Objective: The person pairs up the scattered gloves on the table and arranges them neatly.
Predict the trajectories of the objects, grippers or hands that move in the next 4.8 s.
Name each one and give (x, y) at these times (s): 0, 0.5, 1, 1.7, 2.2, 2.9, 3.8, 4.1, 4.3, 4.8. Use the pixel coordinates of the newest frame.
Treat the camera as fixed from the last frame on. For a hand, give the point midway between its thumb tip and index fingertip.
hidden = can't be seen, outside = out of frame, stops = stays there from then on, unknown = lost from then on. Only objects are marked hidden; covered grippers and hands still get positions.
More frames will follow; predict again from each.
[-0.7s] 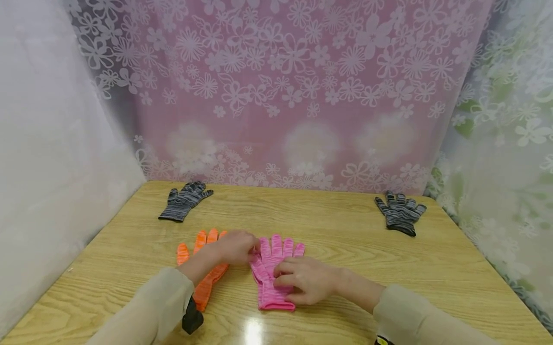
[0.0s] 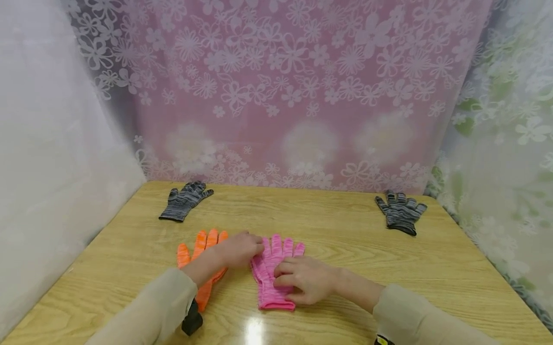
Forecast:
left hand: (262, 254) (268, 280) (264, 282) (261, 269) (265, 256) (260, 261) (264, 253) (264, 269) stops
right hand: (286, 292) (285, 292) (285, 292) (286, 291) (285, 291) (285, 291) (285, 292) (285, 292) (282, 298) (280, 301)

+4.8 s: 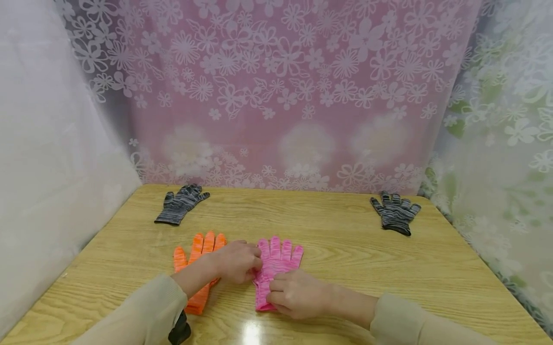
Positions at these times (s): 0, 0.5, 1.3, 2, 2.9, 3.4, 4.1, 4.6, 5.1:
left hand: (260, 275) (260, 272) (268, 279) (272, 283) stops
right hand: (277, 303) (274, 308) (281, 305) (287, 306) (287, 305) (297, 287) (358, 215) (394, 206) (398, 220)

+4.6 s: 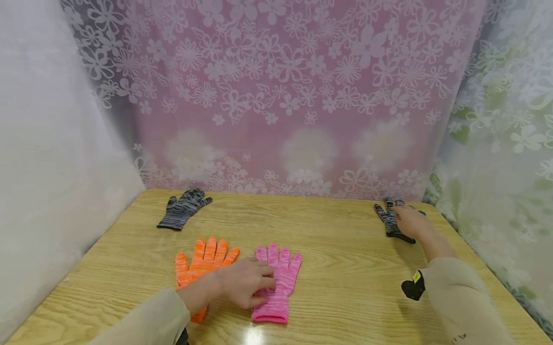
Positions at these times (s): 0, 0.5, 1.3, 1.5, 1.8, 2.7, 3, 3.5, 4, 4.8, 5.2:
gray and black striped glove: (395, 219) (399, 217) (399, 230) (400, 231) (391, 217) (359, 211) (336, 226) (330, 242) (335, 262) (329, 277) (330, 276)
left hand: (276, 294) (276, 293) (275, 294) (276, 294) (275, 294) (276, 293) (275, 288) (261, 264) (255, 260) (206, 215) unknown
right hand: (397, 212) (402, 226) (398, 235) (399, 235) (397, 218) (385, 209) (370, 225) (360, 247) (356, 267) (346, 288) (346, 288)

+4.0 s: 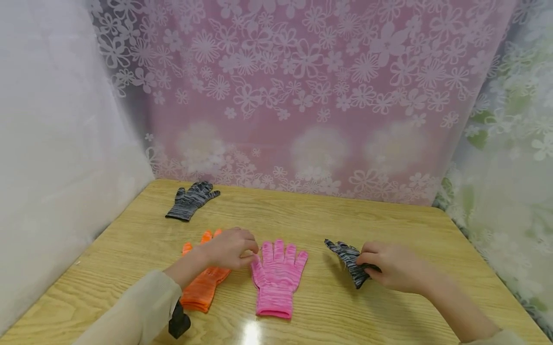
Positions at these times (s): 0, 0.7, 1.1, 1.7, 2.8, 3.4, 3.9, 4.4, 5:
gray and black striped glove: (352, 262) (344, 277) (345, 277) (345, 271) (350, 278) (350, 286) (353, 287) (357, 285) (357, 284)
gray and black striped glove: (191, 200) (191, 200) (192, 202) (194, 203) (198, 198) (205, 185) (234, 180) (274, 180) (327, 209)
left hand: (262, 256) (214, 208) unknown
right hand: (366, 269) (355, 290) (355, 290) (358, 283) (356, 305) (359, 314) (372, 312) (374, 308) (373, 307)

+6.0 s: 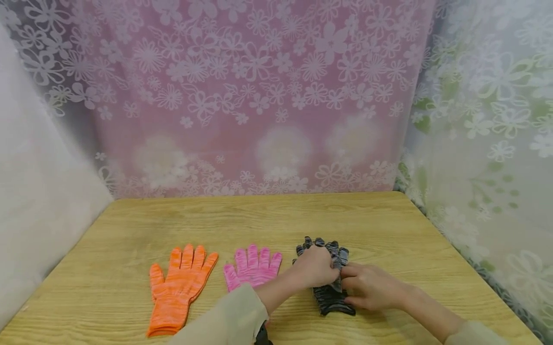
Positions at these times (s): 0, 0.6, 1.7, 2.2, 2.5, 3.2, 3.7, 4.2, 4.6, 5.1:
gray and black striped glove: (327, 259) (324, 270) (328, 270) (330, 274) stops
left hand: (333, 273) (328, 298) (339, 304) (329, 306) (326, 299) (328, 296) (342, 311) stops
right hand: (348, 297) (348, 294) (347, 290) (349, 296) (350, 297) (352, 300) (354, 255) (349, 249) (353, 241) (353, 249)

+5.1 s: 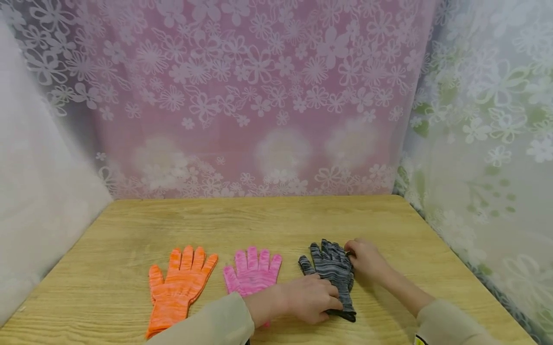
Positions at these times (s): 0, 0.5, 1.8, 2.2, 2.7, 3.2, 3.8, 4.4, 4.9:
left hand: (340, 313) (342, 308) (339, 313) (340, 315) (324, 274) (314, 264) (309, 265) (330, 298) (331, 300)
right hand: (352, 252) (353, 252) (347, 263) (342, 282) (342, 283) (341, 283) (341, 283) (342, 282) (345, 253)

